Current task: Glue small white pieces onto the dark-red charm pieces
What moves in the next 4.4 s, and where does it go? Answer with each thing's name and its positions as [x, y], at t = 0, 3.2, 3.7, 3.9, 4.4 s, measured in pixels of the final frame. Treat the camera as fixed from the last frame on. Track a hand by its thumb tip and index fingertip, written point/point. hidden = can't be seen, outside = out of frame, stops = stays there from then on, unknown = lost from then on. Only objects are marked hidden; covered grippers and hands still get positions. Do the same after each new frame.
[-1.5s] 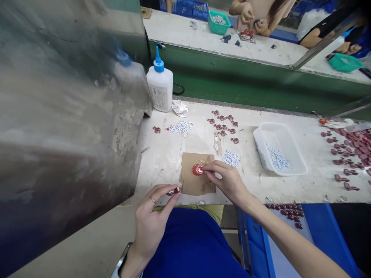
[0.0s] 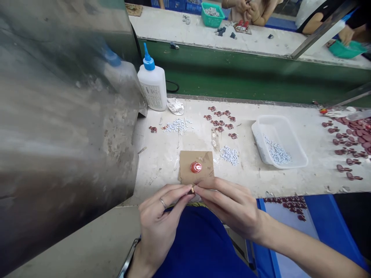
dark-red charm piece: [190, 192] [202, 112] stops
dark-red charm piece: hidden hidden [163, 195] [166, 192] [162, 188]
left hand: [189, 194]/[195, 190] [135, 222]/[129, 212] [168, 195]/[170, 188] [168, 191]/[171, 184] [167, 190]/[169, 183]
right hand: [203, 195]/[193, 195] [221, 164]/[219, 166] [220, 170]/[219, 171] [220, 170]/[216, 171] [222, 168]/[221, 171]

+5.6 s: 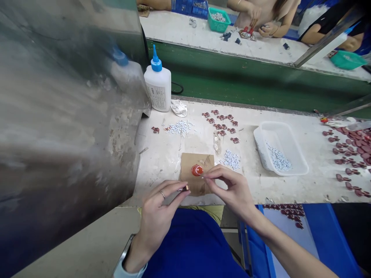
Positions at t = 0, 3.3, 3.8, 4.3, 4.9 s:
dark-red charm piece: [183, 189] [224, 111] stops
dark-red charm piece: hidden hidden hidden [150, 219] [181, 194]
small white piece: hidden [225, 168] [223, 167] [201, 170] [203, 173]
right hand: [206, 179]/[205, 180] [230, 171]/[225, 170] [226, 169]/[223, 171] [206, 172]/[204, 172] [207, 176]/[205, 177]

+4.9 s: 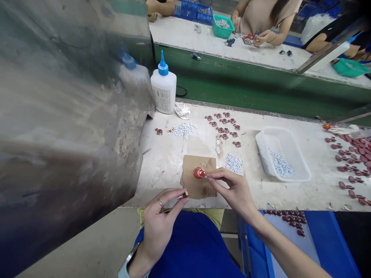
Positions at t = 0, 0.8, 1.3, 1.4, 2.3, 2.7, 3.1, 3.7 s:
dark-red charm piece: [183, 195] [189, 197] [189, 203] [190, 203] [189, 197] [188, 204] stops
small white piece: [205, 176] [198, 194] [199, 199] [201, 199] [199, 194] [196, 199] stops
left hand: [184, 199]/[186, 192] [190, 200]/[195, 193] [192, 208]/[197, 203] [195, 209]/[200, 204] [190, 204]/[193, 192] [188, 211]/[190, 201] [189, 213]/[194, 206] [187, 211]/[193, 205]
right hand: [209, 179]/[207, 179] [201, 198]/[199, 197] [209, 204]/[198, 204] [209, 205]/[200, 206] [198, 203]/[193, 195] [202, 204]/[197, 203] [204, 209]/[198, 209] [206, 208]/[198, 205]

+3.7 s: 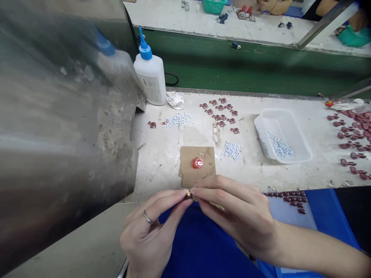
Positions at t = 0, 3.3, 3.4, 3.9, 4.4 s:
dark-red charm piece: [187, 195] [209, 93] stops
dark-red charm piece: hidden hidden [162, 201] [178, 187] [193, 185]
small white piece: hidden [213, 163] [203, 163] [201, 161] [198, 179]
right hand: [201, 197]/[192, 196] [216, 163]/[214, 164] [210, 163]/[207, 164] [208, 163]/[202, 164] [202, 183]/[200, 183]

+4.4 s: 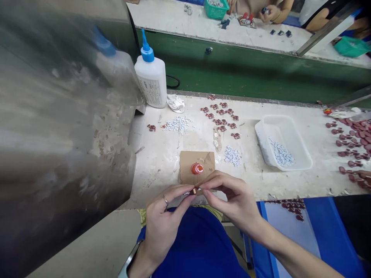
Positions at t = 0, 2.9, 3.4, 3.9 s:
dark-red charm piece: [192, 192] [240, 107] stops
small white piece: hidden [224, 166] [213, 169] [202, 168]
right hand: [203, 193]/[201, 193] [229, 170]/[223, 169] [216, 169]/[214, 169] [207, 170]/[202, 171]

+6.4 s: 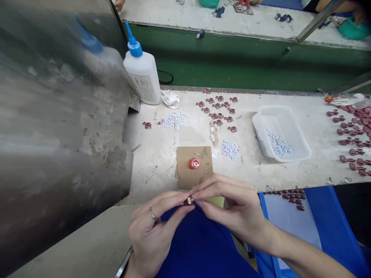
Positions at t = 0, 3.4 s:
dark-red charm piece: [188, 202] [238, 105]
right hand: [199, 203]/[192, 202] [214, 164]/[210, 165]

